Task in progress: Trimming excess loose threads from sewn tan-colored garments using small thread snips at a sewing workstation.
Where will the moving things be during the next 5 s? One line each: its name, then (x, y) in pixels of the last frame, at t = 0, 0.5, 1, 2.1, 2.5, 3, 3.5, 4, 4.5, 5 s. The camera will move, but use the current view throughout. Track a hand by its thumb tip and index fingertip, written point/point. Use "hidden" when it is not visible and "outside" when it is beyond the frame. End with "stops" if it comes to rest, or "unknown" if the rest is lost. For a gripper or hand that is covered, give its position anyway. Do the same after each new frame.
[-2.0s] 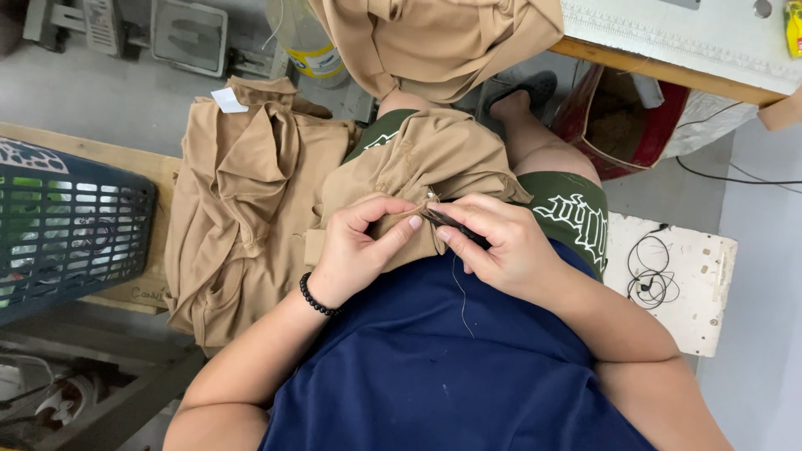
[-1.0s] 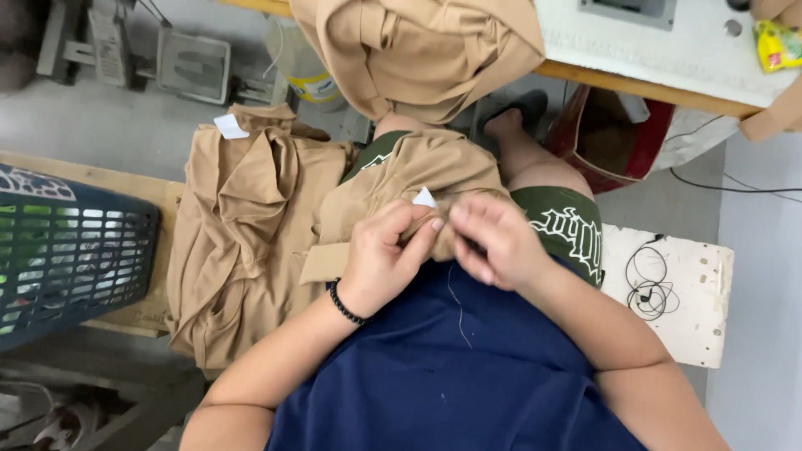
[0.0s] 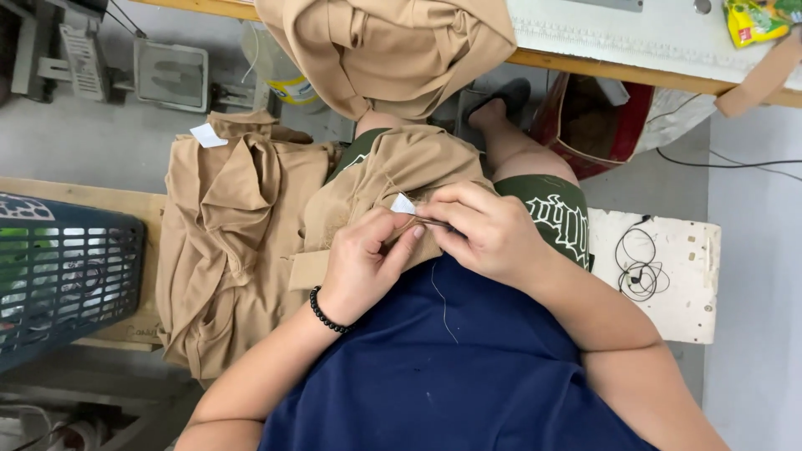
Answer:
black thread snips: (437, 224) (448, 210) (444, 198) (480, 191) (484, 168) (515, 143) (543, 139) (586, 106) (521, 122) (418, 208)
tan garment with white label: (388, 185) (389, 183) (394, 178) (398, 199) (387, 197) (391, 195) (394, 199) (387, 191) (387, 190) (374, 197)
left hand: (417, 227)/(418, 226) (413, 223)/(422, 214) (400, 223)/(405, 223) (411, 269)/(395, 271) (395, 269)/(382, 266) (395, 273)/(381, 270) (386, 276)/(383, 267) (377, 277)/(368, 261) (360, 256)/(365, 252) (373, 243)/(379, 237)
right hand: (430, 211)/(421, 210) (431, 217)/(429, 217) (418, 209)/(417, 208) (452, 210)/(448, 214) (461, 192)/(458, 194) (490, 172)/(485, 173) (518, 163)/(517, 163) (559, 152)/(553, 145) (484, 143)/(473, 140) (397, 219)/(391, 214)

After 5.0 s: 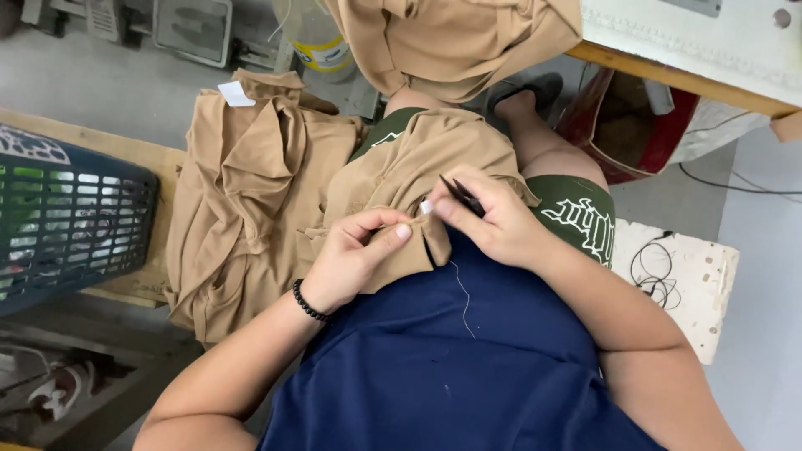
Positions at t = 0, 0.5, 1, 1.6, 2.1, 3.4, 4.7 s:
black thread snips: (464, 197) (455, 233) (455, 236) (456, 234) (461, 232) (452, 232) (498, 176)
left hand: (408, 227)/(413, 221) (412, 226)/(418, 217) (414, 230)/(419, 223) (414, 229)/(418, 222) (414, 230)/(421, 223) (420, 229)/(422, 220) (429, 227)/(424, 223)
right hand: (440, 206)/(433, 200) (454, 235)/(431, 219) (450, 240)/(431, 219) (445, 233)/(428, 219) (460, 229)/(444, 225) (449, 230)/(435, 220) (494, 164)/(484, 176)

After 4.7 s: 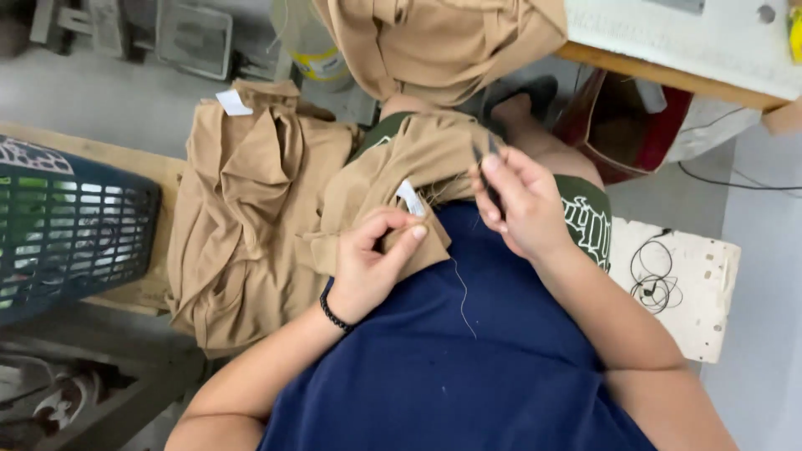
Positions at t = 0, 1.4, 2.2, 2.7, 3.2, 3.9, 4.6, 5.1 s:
black thread snips: (486, 169) (453, 227) (452, 217) (460, 222) (470, 228) (465, 223) (473, 221) (451, 225)
tan garment with white label: (393, 179) (411, 173) (413, 172) (421, 170) stops
left hand: (419, 222)/(414, 218) (411, 221)/(418, 214) (417, 214)/(421, 209) (419, 206)/(422, 204) (418, 209)/(424, 207) (416, 209)/(426, 207) (420, 207)/(430, 206) (428, 210)/(435, 212)
right hand: (482, 157)/(472, 170) (446, 222)/(430, 213) (449, 215)/(443, 228) (446, 204)/(446, 221) (460, 224)/(444, 211) (456, 221)/(442, 205) (457, 214)/(446, 214) (455, 202)/(457, 228)

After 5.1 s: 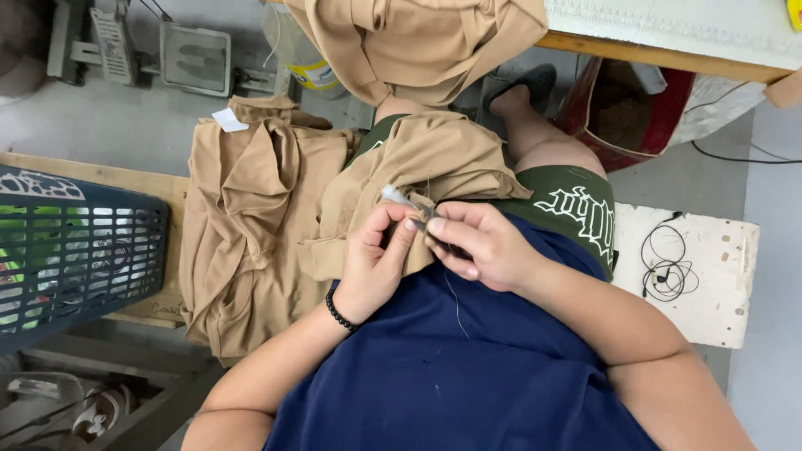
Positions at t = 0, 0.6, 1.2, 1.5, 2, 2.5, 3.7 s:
black thread snips: (436, 228) (457, 212) (471, 183) (459, 189) (488, 158) (510, 133) (523, 121)
left hand: (413, 216)/(420, 217) (422, 230)/(421, 225) (416, 227)/(426, 224) (433, 252)/(432, 222) (402, 256)/(409, 230) (437, 239)/(447, 210) (412, 252)/(391, 240)
right hand: (437, 206)/(442, 231) (444, 228)/(444, 232) (440, 203)/(435, 202) (443, 204)/(439, 200) (467, 188)/(462, 182) (475, 168)/(471, 161) (531, 144)/(504, 125)

